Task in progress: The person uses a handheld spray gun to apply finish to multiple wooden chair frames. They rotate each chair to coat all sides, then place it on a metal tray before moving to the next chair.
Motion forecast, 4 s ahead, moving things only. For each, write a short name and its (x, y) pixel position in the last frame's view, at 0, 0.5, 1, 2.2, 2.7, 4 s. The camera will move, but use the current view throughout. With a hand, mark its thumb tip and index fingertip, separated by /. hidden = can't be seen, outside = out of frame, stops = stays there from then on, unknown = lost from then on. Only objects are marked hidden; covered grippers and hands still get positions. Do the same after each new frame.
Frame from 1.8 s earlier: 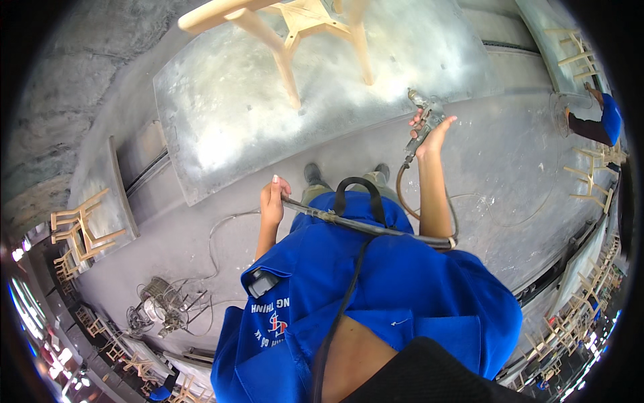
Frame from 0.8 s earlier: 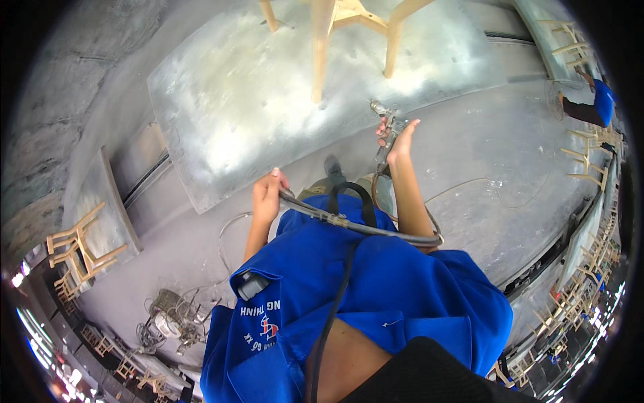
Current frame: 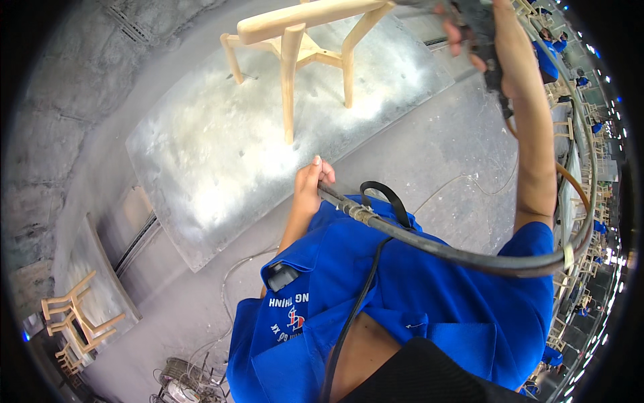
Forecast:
metal spray gun: (477, 25) (529, 94) (437, 155) (513, 91) (431, 112) (433, 57)
wooden chair frame: (300, 48) (300, 48) (299, 66) (319, 53) stops
gray and brown spray hoses: (443, 251) (431, 225) (411, 201) (459, 167) (422, 179) (447, 143)
left hand: (315, 157)/(333, 180) (301, 111)/(291, 104) (264, 77)/(251, 64) (391, 144)/(387, 148) (364, 153)/(368, 176) (387, 125)/(391, 138)
right hand: outside/(461, 19) (547, 92)/(512, 84) (455, 149)/(429, 158) (537, 110)/(499, 85) (443, 102)/(424, 109) (451, 57)/(427, 52)

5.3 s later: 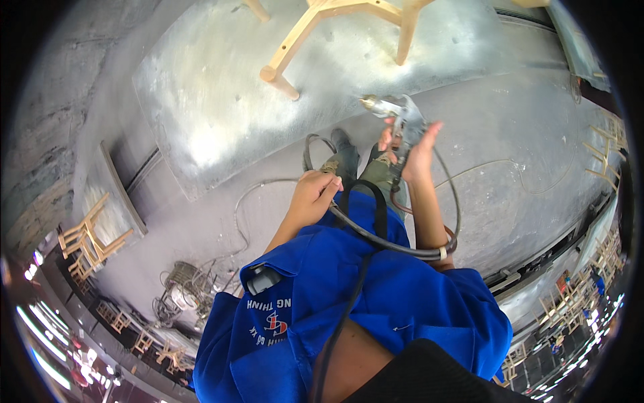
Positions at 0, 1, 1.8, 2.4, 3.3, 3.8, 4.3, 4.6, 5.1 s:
metal spray gun: (404, 120) (326, 54) (448, 164) (469, 164) (535, 121) (511, 130) (499, 82) (473, 100) (509, 81)
wooden chair frame: (337, 5) (337, 5) (318, 6) (394, 4) outside stops
gray and brown spray hoses: (387, 245) (335, 176) (424, 211) (449, 204) (488, 189) (466, 191) (459, 191) (433, 174) (460, 195)
left hand: (338, 180)/(337, 189) (287, 185)/(288, 188) (270, 74)/(258, 61) (453, 104)/(451, 96) (437, 142)/(422, 149) (433, 144)/(413, 130) (405, 140)/(392, 128) (378, 141)/(365, 130) (399, 157)/(387, 134)
right hand: (437, 121)/(388, 123) (352, 50)/(315, 50) (444, 161)/(436, 166) (483, 167)/(463, 165) (552, 129)/(530, 112) (512, 123)/(503, 126) (499, 93)/(505, 87) (472, 103)/(476, 105) (504, 81)/(498, 89)

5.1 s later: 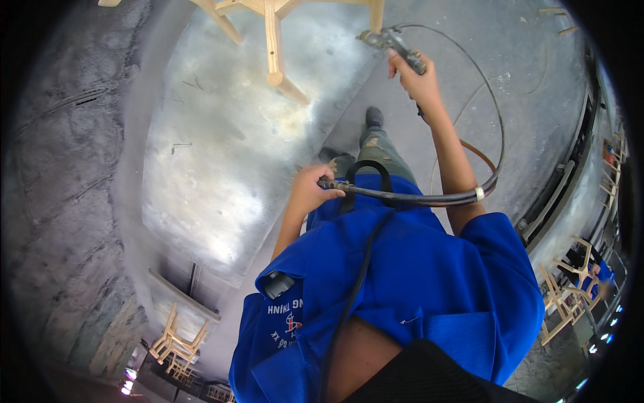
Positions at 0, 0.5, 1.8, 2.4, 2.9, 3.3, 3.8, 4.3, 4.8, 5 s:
metal spray gun: (396, 47) (394, 105) (332, 61) (359, 66) (396, 25) (368, 13) (295, 13) (177, 40) hidden hidden
gray and brown spray hoses: (413, 198) (403, 211) (349, 161) (356, 164) (377, 181) (371, 171) (349, 175) (334, 163) (279, 270) (194, 180)
left hand: (346, 195)/(328, 181) (352, 213)/(334, 198) (313, 185)/(299, 182) (312, 179)/(298, 174) (300, 187)/(284, 167) (292, 197)/(274, 183) (275, 206)/(257, 194) (238, 226)/(239, 200) (227, 239)/(245, 196) (218, 225)/(250, 177)
right hand: (391, 55)/(394, 65) (409, 93)/(379, 107) (353, 53)/(324, 58) (381, 67)/(355, 65) (436, 15)/(383, 11) outside/(358, 2) outside/(281, 8) (173, 57)/(181, 29) unknown

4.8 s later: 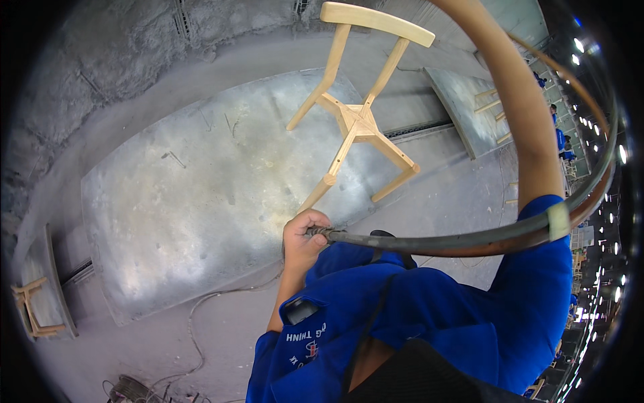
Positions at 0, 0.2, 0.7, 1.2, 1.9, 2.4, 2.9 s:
metal spray gun: hidden hidden hidden (527, 72) (484, 104) (427, 92) (430, 128)
gray and brown spray hoses: (448, 245) (457, 171) (474, 169) (497, 193) (476, 213) (456, 226) (423, 248)
left hand: (321, 238)/(327, 222) (331, 219)/(348, 211) (370, 218)/(375, 215) (423, 195)/(415, 202) (431, 204)/(423, 198) (391, 232)/(375, 217) (369, 237)/(358, 226)
right hand: outside outside outside (519, 41)/(515, 52) (482, 98)/(473, 103) (427, 93)/(420, 105) (440, 109)/(426, 116)

